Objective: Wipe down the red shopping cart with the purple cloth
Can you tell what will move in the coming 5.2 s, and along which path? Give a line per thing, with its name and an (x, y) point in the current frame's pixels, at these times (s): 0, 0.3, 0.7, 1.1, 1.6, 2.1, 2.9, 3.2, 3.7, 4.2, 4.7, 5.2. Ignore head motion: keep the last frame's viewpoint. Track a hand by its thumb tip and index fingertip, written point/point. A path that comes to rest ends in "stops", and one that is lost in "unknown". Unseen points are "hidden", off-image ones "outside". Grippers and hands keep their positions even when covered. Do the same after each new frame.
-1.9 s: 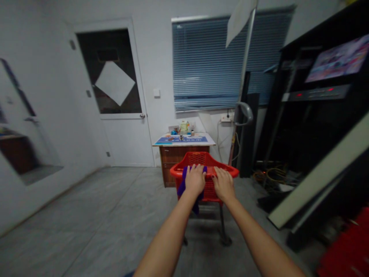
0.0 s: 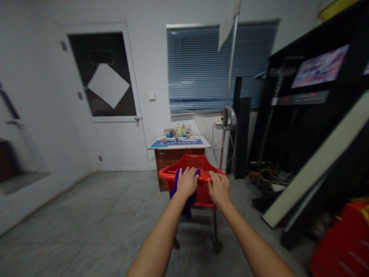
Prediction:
red shopping cart: (196, 182) (195, 182) (192, 181) stops
purple cloth: (183, 190) (185, 193) (186, 191) (185, 193) (186, 193) (189, 192) (191, 189) (190, 193) (183, 195) (183, 193) (187, 196) (185, 197)
left hand: (198, 176)/(198, 170) (198, 177)/(199, 170) (200, 178)/(201, 171) (196, 176)/(197, 170) (198, 178)/(199, 171) (200, 182)/(202, 174) (205, 184)/(206, 174) (200, 182)/(202, 173) (191, 179)/(194, 173) (191, 179)/(192, 172) (195, 180)/(197, 174) (193, 181)/(195, 174)
right hand: (208, 180)/(210, 171) (207, 183)/(209, 171) (201, 185)/(206, 172) (216, 182)/(212, 173) (215, 183)/(212, 175) (215, 183)/(210, 176) (215, 183)/(209, 176) (216, 184)/(211, 177) (211, 187)/(209, 177) (210, 187)/(207, 177) (210, 187)/(207, 177) (207, 189)/(205, 179)

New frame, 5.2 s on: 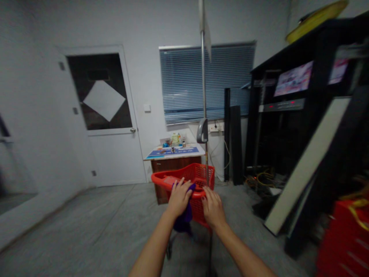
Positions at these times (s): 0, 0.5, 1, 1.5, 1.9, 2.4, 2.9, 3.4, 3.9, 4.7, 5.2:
red shopping cart: (187, 192) (188, 192) (189, 192) (194, 194) (196, 196) (198, 197) (205, 202) (209, 204) (209, 205) (206, 203) (206, 204)
purple cloth: (183, 208) (183, 210) (182, 208) (172, 209) (170, 210) (168, 207) (159, 208) (160, 208) (159, 203) (173, 203) (176, 207)
left hand: (189, 190)/(192, 183) (188, 191)/(191, 184) (188, 193)/(192, 185) (180, 189)/(182, 183) (178, 190)/(180, 186) (173, 191)/(175, 186) (167, 192)/(169, 185) (164, 192)/(166, 183) (164, 196)/(166, 185) (186, 201)/(188, 192) (188, 204)/(191, 195)
right hand: (203, 197)/(202, 187) (196, 197)/(195, 187) (198, 195)/(195, 187) (186, 203)/(187, 188) (194, 204)/(194, 190) (190, 197)/(190, 190) (182, 204)/(183, 192) (180, 205)/(181, 193) (180, 205)/(181, 192) (205, 207)/(203, 198) (202, 210)/(202, 199)

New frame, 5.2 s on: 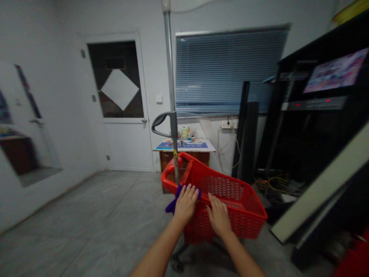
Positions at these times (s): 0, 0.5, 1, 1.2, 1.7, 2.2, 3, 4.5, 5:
left hand: (194, 198)/(198, 190) (192, 200)/(199, 192) (192, 200)/(198, 192) (189, 197)/(193, 188) (189, 197)/(194, 188) (186, 197)/(191, 187) (190, 200)/(196, 191) (192, 203)/(198, 194) (193, 203)/(198, 193)
right hand: (208, 205)/(208, 194) (208, 206)/(208, 195) (207, 206)/(208, 194) (207, 206)/(208, 194) (206, 206)/(207, 194) (205, 206)/(205, 194) (205, 207)/(206, 193) (202, 211)/(204, 199) (208, 212)/(211, 200)

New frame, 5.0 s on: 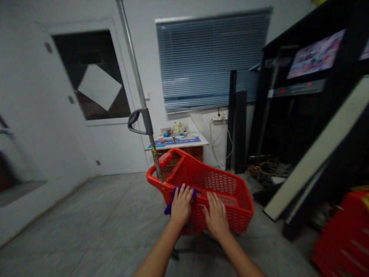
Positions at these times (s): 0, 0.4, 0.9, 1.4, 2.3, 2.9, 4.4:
purple cloth: (180, 199) (185, 201) (188, 201) (186, 202) (188, 202) (189, 203) (190, 205)
left hand: (189, 198)/(194, 189) (194, 200)/(198, 190) (196, 199)/(199, 191) (194, 199)/(197, 190) (197, 200)/(200, 192) stops
right hand: (204, 205)/(207, 193) (206, 208)/(208, 195) (207, 208)/(208, 195) (206, 209)/(208, 194) (206, 209)/(208, 195) (206, 209)/(208, 195) (211, 212)/(211, 199)

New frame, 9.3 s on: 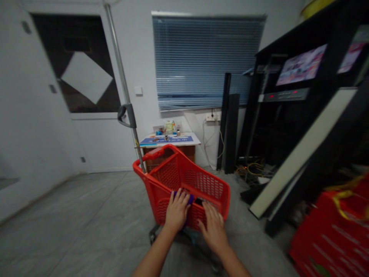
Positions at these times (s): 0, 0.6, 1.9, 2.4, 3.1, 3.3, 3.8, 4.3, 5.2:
red shopping cart: (182, 191) (183, 191) (181, 190) (182, 184) (181, 183) stops
purple cloth: (182, 202) (182, 203) (189, 203) (188, 199) (185, 195) (188, 200) (190, 198) (191, 200) (188, 198)
left hand: (189, 203)/(192, 195) (191, 203)/(193, 196) (195, 205)/(198, 196) (194, 197)/(195, 191) (191, 196)/(193, 189) (193, 199)/(196, 191) (195, 199)/(197, 192) (196, 201)/(198, 193) (193, 200)/(194, 193)
right hand: (199, 219)/(202, 203) (199, 219)/(202, 203) (202, 216)/(207, 202) (196, 208)/(200, 196) (195, 208)/(200, 196) (195, 208)/(200, 195) (197, 209)/(201, 197) (197, 209)/(201, 197) (193, 211)/(197, 198)

